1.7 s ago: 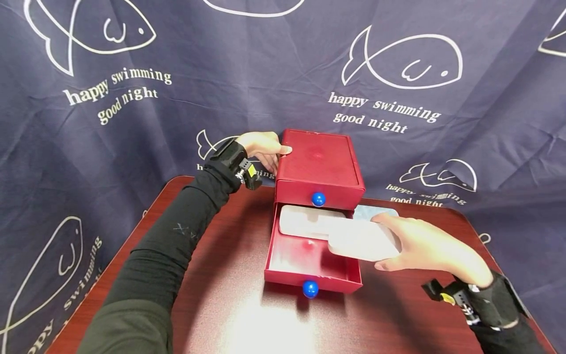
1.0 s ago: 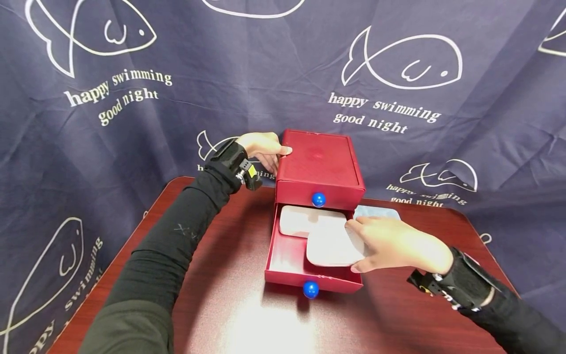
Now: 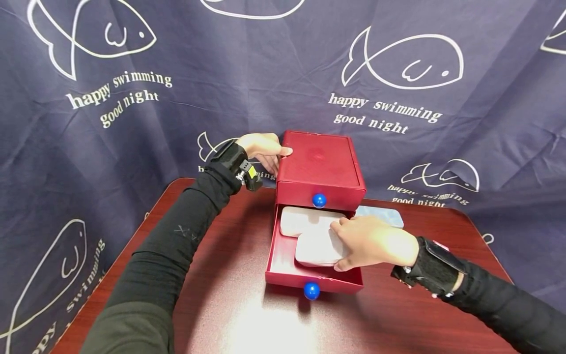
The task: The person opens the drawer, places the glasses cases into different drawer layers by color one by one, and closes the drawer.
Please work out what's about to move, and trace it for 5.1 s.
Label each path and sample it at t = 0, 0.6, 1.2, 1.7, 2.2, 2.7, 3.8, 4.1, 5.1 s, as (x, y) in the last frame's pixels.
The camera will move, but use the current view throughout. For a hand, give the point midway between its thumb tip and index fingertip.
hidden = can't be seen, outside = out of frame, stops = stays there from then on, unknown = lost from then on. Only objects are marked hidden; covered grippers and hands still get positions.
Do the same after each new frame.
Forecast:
pale pink glasses case: (327, 247) (319, 248) (313, 250) (314, 251) stops
right hand: (337, 257) (328, 258) (317, 256) (319, 259) (321, 262) (319, 265) (318, 263) (312, 255) (300, 300)

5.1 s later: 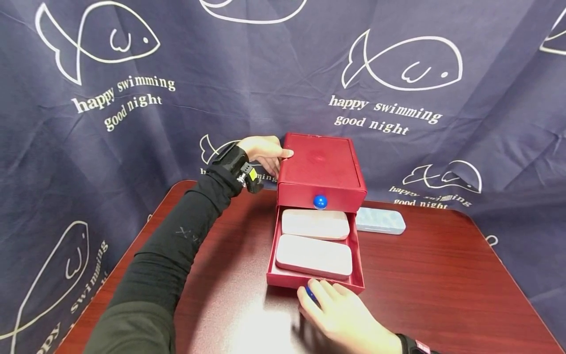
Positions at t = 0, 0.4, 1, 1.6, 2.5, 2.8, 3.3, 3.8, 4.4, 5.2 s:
pale pink glasses case: (314, 257) (314, 257) (314, 257) (314, 256) (314, 231) (314, 230) (314, 217) (315, 212) hidden hidden
red drawer with blue knob: (315, 262) (315, 262) (316, 261) (315, 261) (316, 241) (316, 240) (315, 228) (316, 222) (315, 219) (315, 217)
right hand: (301, 299) (306, 298) (305, 291) (306, 290) (308, 259) (308, 255) (307, 240) (306, 231) (307, 223) (305, 222)

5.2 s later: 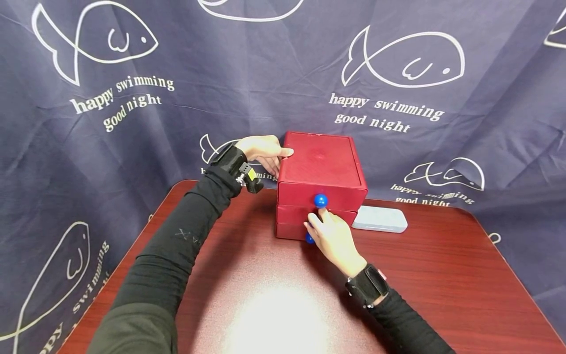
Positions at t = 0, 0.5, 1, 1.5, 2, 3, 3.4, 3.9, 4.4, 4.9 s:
red drawer with blue knob: (302, 233) (302, 233) (302, 233) (302, 233) (307, 233) (311, 236) (312, 242) (314, 252) (314, 261) (312, 267)
right hand: (306, 222) (306, 223) (306, 234) (307, 241) (302, 240) (299, 247) (300, 260) (302, 285) (303, 304) (296, 320)

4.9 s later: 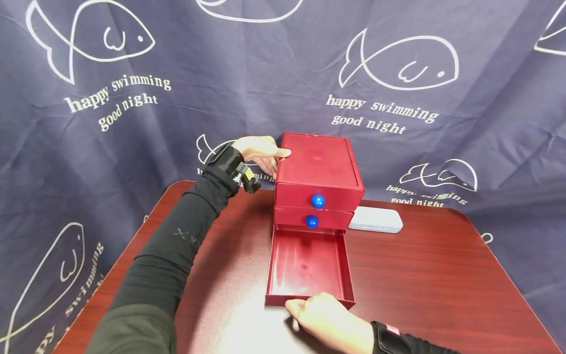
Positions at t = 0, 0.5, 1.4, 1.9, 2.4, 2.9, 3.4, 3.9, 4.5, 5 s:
light blue glasses case: (376, 219) (376, 219) (376, 219) (376, 219) (376, 219) (369, 219) (368, 223) (371, 225) (374, 229) (386, 231)
right hand: (294, 320) (299, 316) (362, 223) (369, 220) (369, 223) (369, 223) (368, 226) (367, 227) (375, 230) (386, 231)

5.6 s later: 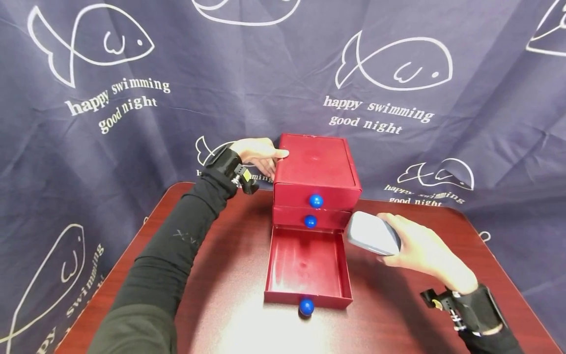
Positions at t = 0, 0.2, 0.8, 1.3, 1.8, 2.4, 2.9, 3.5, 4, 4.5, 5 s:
light blue glasses case: (378, 236) (373, 238) (344, 247) (325, 253) (314, 254) (308, 254) (303, 255) stops
right hand: (379, 241) (371, 242) (342, 252) (324, 258) (314, 260) (306, 261) (300, 264) (296, 264) stops

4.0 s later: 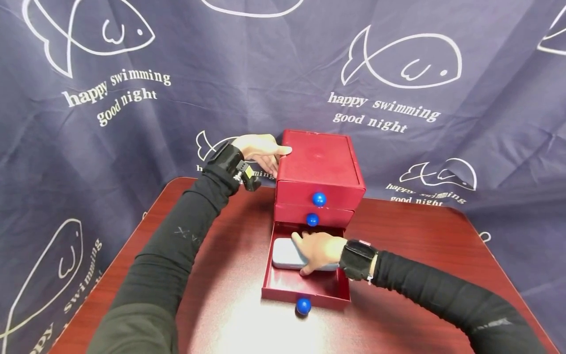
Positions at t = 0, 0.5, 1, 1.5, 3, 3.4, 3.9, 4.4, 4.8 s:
light blue glasses case: (303, 254) (304, 255) (305, 255) (305, 255) (305, 255) (305, 255) (307, 254) (308, 251) (308, 241)
red drawer with blue knob: (306, 270) (306, 270) (306, 270) (306, 270) (306, 270) (308, 271) (310, 269) (310, 266) (310, 258)
right hand: (296, 264) (295, 266) (296, 266) (300, 259) (301, 313) (299, 310) (299, 304) (300, 296) (302, 281)

